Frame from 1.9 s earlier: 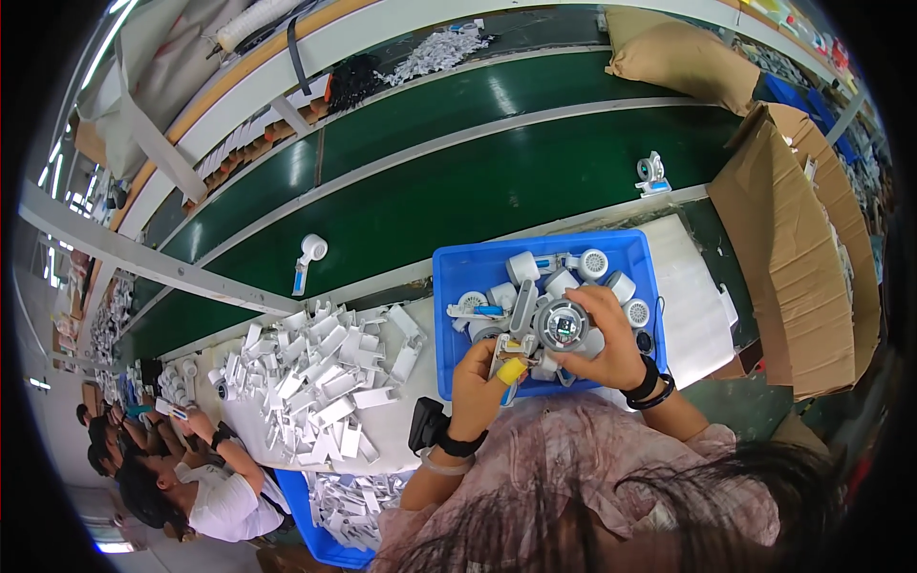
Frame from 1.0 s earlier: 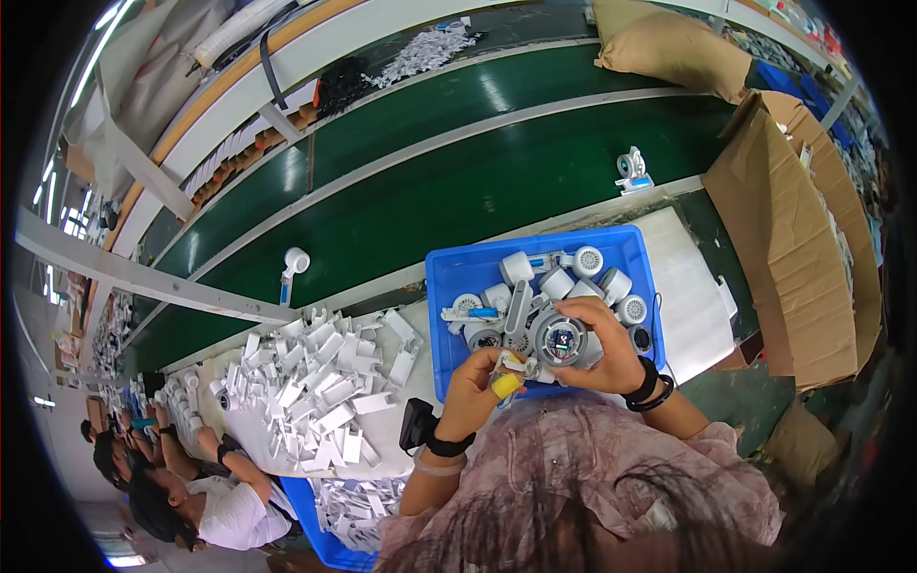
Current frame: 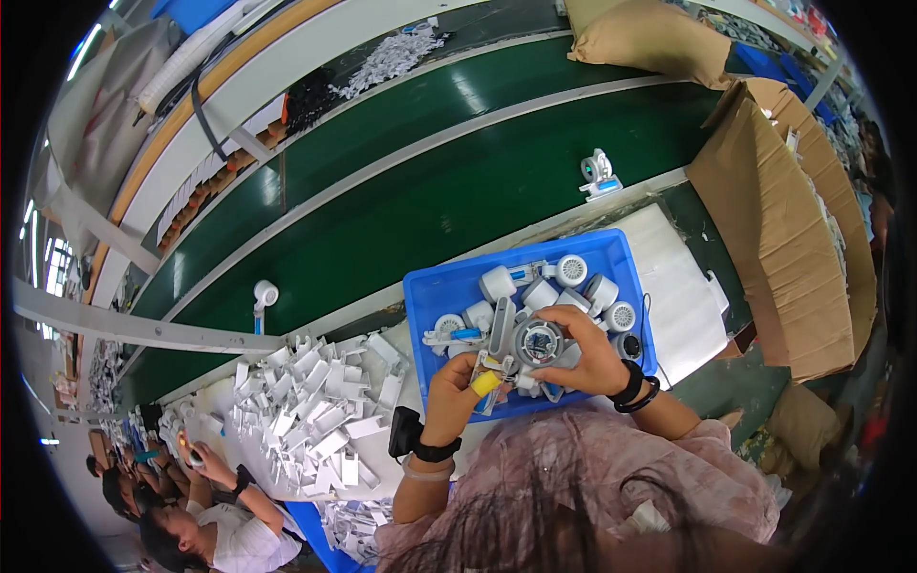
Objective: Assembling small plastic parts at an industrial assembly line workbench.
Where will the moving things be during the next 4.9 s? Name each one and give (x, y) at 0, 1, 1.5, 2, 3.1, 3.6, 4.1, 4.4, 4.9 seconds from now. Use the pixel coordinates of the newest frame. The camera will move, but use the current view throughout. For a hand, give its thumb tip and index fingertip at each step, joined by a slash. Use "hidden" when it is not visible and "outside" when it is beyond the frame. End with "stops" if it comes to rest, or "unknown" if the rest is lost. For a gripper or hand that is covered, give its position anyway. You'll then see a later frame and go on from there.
white handheld mini fan: (517, 357) (381, 232) (248, 413) stops
white handheld mini fan: (599, 175) (580, 174) (559, 171) (478, 348) (479, 466) (480, 482) (480, 485) (476, 483) (470, 483)
left hand: (495, 373)/(495, 364) (347, 270)/(345, 271) (363, 288)/(360, 274) (503, 334)/(500, 304) (508, 399)/(492, 370) (519, 411)/(507, 381) (522, 419)/(513, 388) (521, 419)/(513, 386) (511, 411)/(510, 393)
right hand: (541, 373)/(542, 315) (583, 190)/(578, 184) (565, 183)/(570, 181) (528, 331)/(522, 318) (537, 387)/(534, 382) (535, 406)/(531, 407) (535, 405)/(530, 407) (534, 407)/(530, 409) (529, 409)/(525, 410)

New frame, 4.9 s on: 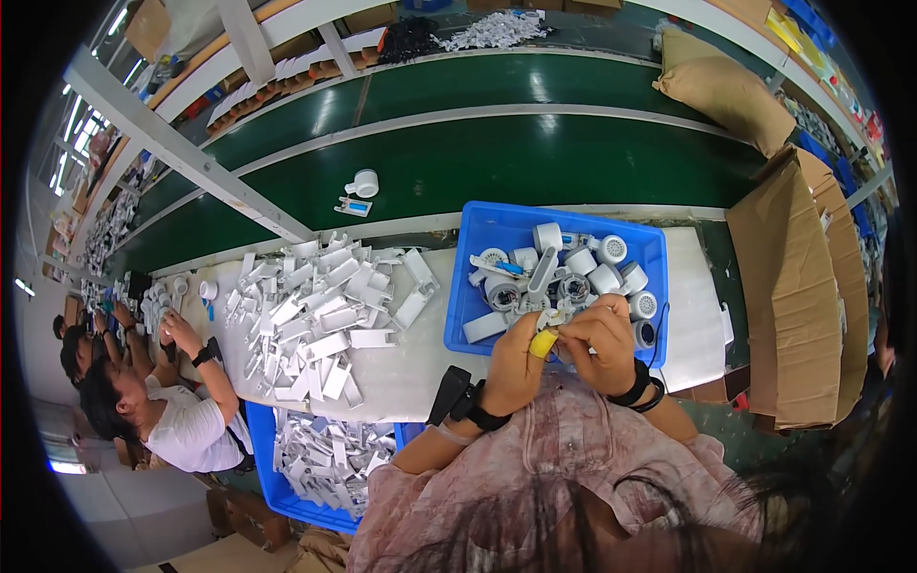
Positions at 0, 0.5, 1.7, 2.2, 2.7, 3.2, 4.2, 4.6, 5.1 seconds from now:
white handheld mini fan: (552, 328) (571, 327) (611, 314) (608, 306) (564, 276) (432, 179) (396, 184) stops
white handheld mini fan: (543, 275) (543, 275) (543, 275) (543, 275) (543, 275) (543, 275) (515, 292) (536, 295) (544, 329)
left hand: (547, 335)/(550, 319) (548, 341)/(556, 323) (530, 344)/(534, 327) (530, 346)/(532, 333) (508, 320)/(516, 315) (417, 191)/(416, 189) (499, 294)/(485, 259) (533, 305)/(516, 273) (540, 332)/(550, 300)
right hand: (565, 336)/(567, 330) (577, 315)/(564, 288) (560, 360)/(583, 304) (560, 361)/(583, 303) (564, 340)/(571, 294) (564, 297)/(563, 269) (535, 273)/(536, 271) (558, 297)/(555, 292) (575, 350)/(562, 344)

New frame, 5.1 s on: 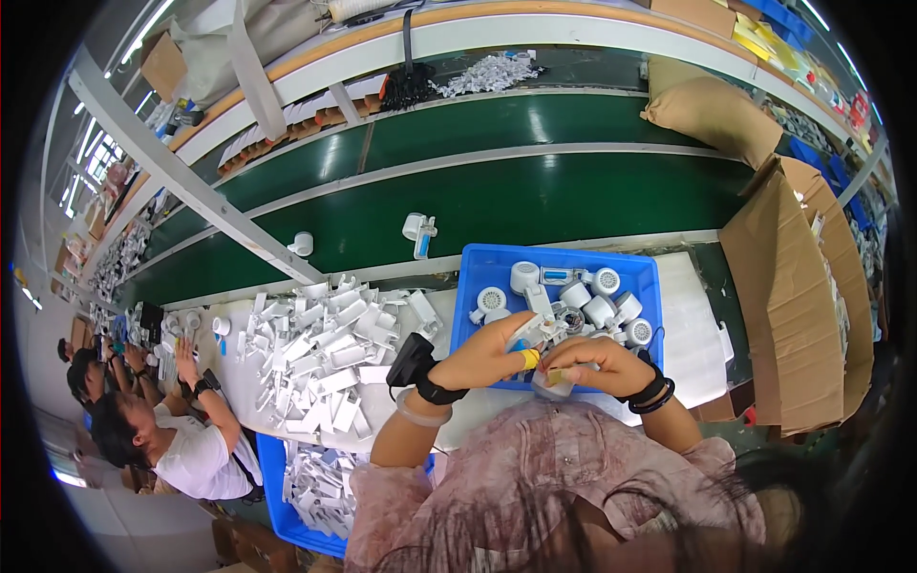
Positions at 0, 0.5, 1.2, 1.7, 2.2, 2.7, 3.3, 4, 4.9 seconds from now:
white handheld mini fan: (540, 358) (546, 348) (543, 352) (551, 354) (552, 357) (553, 357) (554, 357) stops
left hand: (535, 360)/(545, 331) (544, 367)/(557, 332) (535, 355)/(546, 326) (542, 370)/(554, 336) (541, 373)/(553, 338) (542, 374)/(553, 341) (542, 372)/(555, 341) (548, 371)/(557, 339) (554, 361)/(557, 344)
right hand: (567, 375)/(555, 370) (567, 356)/(578, 350) (568, 355)/(566, 349) (568, 363)/(566, 357) stops

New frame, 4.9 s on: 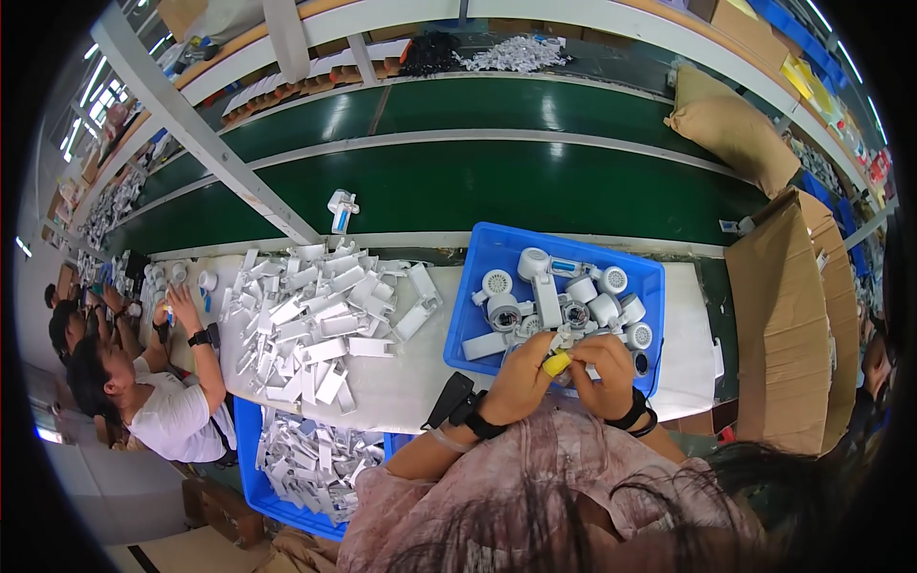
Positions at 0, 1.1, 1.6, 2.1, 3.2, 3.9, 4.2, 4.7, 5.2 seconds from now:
white handheld mini fan: (563, 347) (562, 348) (570, 345) (564, 341) (564, 344) (558, 340) (559, 336) (501, 243) (451, 209)
white handheld mini fan: (735, 226) (735, 226) (735, 226) (735, 226) (735, 226) (735, 226) (735, 226) (735, 226) (699, 202)
left hand: (560, 357)/(565, 339) (561, 359)/(563, 339) (564, 365)/(560, 336) (537, 363)/(537, 348) (537, 369)/(538, 354) (535, 367)/(535, 354) (538, 358)/(540, 343) (488, 225)/(489, 221) (437, 201)/(430, 200)
right hand: (574, 359)/(576, 354) (571, 359)/(571, 353) (577, 344)/(569, 320) (567, 350)/(586, 314) (567, 351)/(585, 317) (566, 349)/(582, 315) (567, 344)/(582, 311) (638, 284)/(643, 266) (688, 242)/(689, 229)

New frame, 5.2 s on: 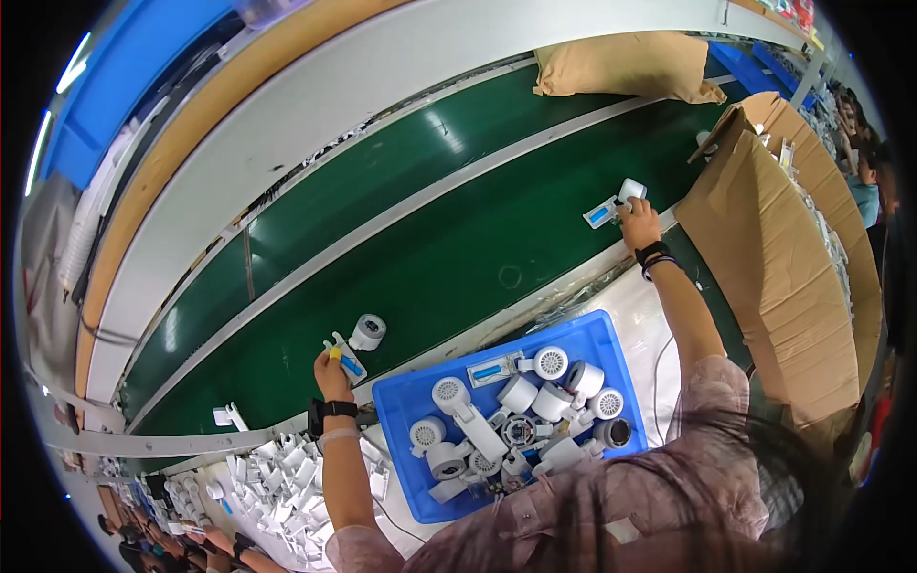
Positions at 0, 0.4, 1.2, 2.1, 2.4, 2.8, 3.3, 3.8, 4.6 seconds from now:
white handheld mini fan: (355, 347) (254, 483) stops
white handheld mini fan: (618, 203) (600, 231) outside outside stops
left hand: (336, 350)/(332, 347) (329, 387)/(317, 374) (479, 498)/(453, 456) (460, 513)/(462, 486) (477, 518)/(480, 495) (486, 526)/(485, 497) (488, 529)/(488, 506) (487, 531)/(488, 507) (489, 523)/(489, 501)
right hand: (626, 226)/(620, 211) (616, 202)/(616, 214) (487, 483)/(484, 492) (502, 503)/(500, 502) (503, 516)/(498, 520) stops

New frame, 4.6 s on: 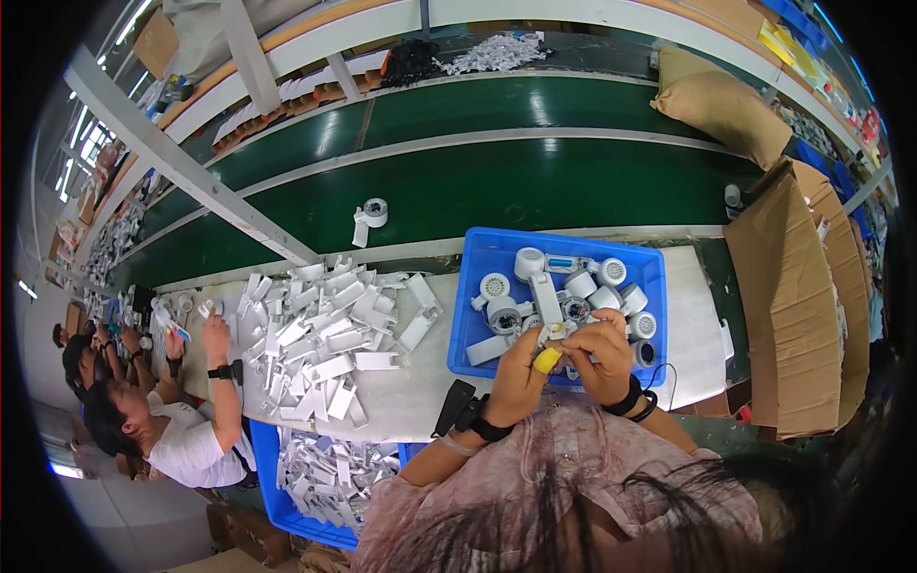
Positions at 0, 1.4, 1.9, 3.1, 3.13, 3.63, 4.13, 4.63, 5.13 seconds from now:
white handheld mini fan: (555, 341) (562, 338) (563, 339) (517, 256) (514, 246) (459, 208) (425, 216) stops
white handheld mini fan: (734, 201) (734, 201) (734, 201) (734, 201) (734, 201) (734, 201) (700, 177) (685, 137) (663, 214)
left hand: (548, 355)/(556, 332) (540, 353)/(538, 337) (541, 361)/(539, 344) (496, 242)/(497, 240) (493, 231)/(494, 230) (436, 200)/(440, 204) (382, 226)/(373, 221) (549, 272)/(543, 240) (596, 344)/(591, 301)
right hand: (567, 348)/(568, 345) (570, 338)/(579, 313) (570, 341)/(579, 316) (618, 298)/(620, 281) (626, 292)/(629, 277) (710, 243)/(712, 234) (694, 217)/(694, 212) (658, 211)/(650, 205) (671, 312)/(620, 307)

